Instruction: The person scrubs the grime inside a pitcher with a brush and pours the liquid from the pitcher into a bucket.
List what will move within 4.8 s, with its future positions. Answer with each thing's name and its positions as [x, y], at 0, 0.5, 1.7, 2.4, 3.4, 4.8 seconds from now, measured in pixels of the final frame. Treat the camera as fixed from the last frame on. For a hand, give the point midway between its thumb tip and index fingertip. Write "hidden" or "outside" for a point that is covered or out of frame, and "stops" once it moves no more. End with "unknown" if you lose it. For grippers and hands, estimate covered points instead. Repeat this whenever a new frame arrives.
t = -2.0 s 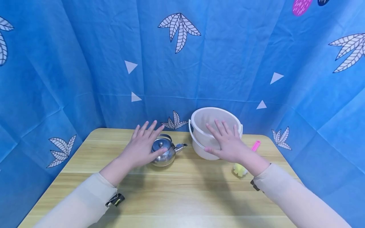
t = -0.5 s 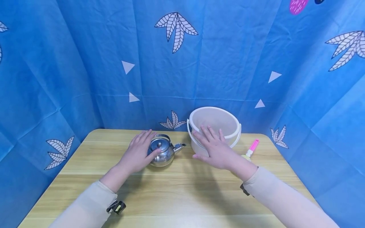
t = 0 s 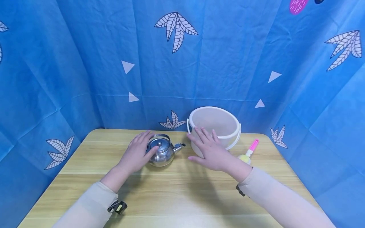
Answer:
right hand: [185, 146] [178, 149] [168, 150] [164, 150] [157, 148] [155, 145]

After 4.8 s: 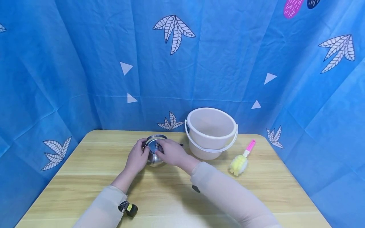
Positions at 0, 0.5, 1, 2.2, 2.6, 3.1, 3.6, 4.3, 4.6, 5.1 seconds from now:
round steel teapot lid: [156, 147] [156, 147] [156, 147] [156, 147] [156, 147] [156, 146] [157, 146] [158, 148] [160, 149] [164, 153]
right hand: [153, 146] [153, 145] [151, 145] [151, 146] [151, 146] [151, 144] [152, 143] [155, 145] [156, 147] [160, 152]

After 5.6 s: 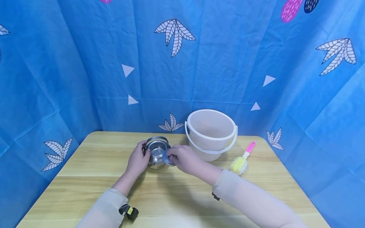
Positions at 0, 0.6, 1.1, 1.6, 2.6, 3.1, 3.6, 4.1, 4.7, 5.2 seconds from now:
round steel teapot lid: [171, 157] [180, 162] [186, 164] [192, 167] [203, 176] [206, 183] [209, 187] [210, 191] stops
right hand: [166, 157] [175, 162] [182, 164] [189, 167] [200, 177] [203, 184] [205, 190] [208, 192] stops

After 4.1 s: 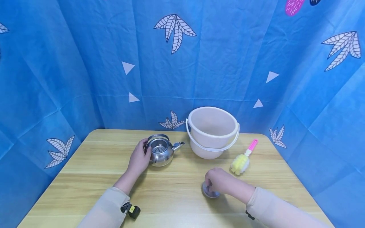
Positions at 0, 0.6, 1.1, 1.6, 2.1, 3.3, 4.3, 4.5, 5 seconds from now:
round steel teapot lid: [210, 189] [210, 192] [210, 191] [209, 191] [208, 196] stops
right hand: [209, 191] [208, 192] [208, 192] [208, 192] [207, 188] [197, 177] [183, 165] [180, 163] [175, 158]

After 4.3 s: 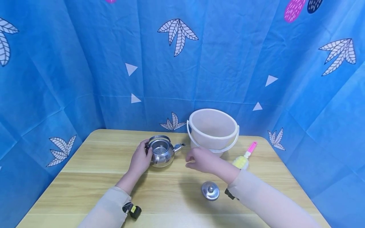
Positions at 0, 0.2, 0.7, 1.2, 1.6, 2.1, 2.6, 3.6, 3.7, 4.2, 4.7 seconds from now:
right hand: [184, 165] [181, 163] [177, 158] [173, 153] [168, 152] [162, 150] [159, 150] [156, 153] [155, 154] stops

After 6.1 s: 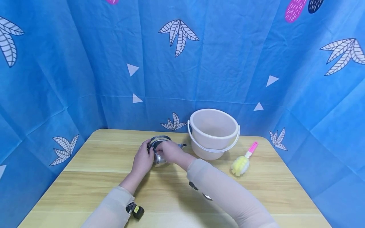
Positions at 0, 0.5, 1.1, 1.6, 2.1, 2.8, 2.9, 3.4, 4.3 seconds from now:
steel tea strainer basket: [159, 146] [159, 145] [159, 145] [159, 145] [159, 144] [160, 144] [160, 145] [161, 147] [167, 153]
right hand: [153, 154] [153, 154] [154, 154] [154, 152] [154, 151] [154, 151] [154, 151] [157, 154] [162, 161]

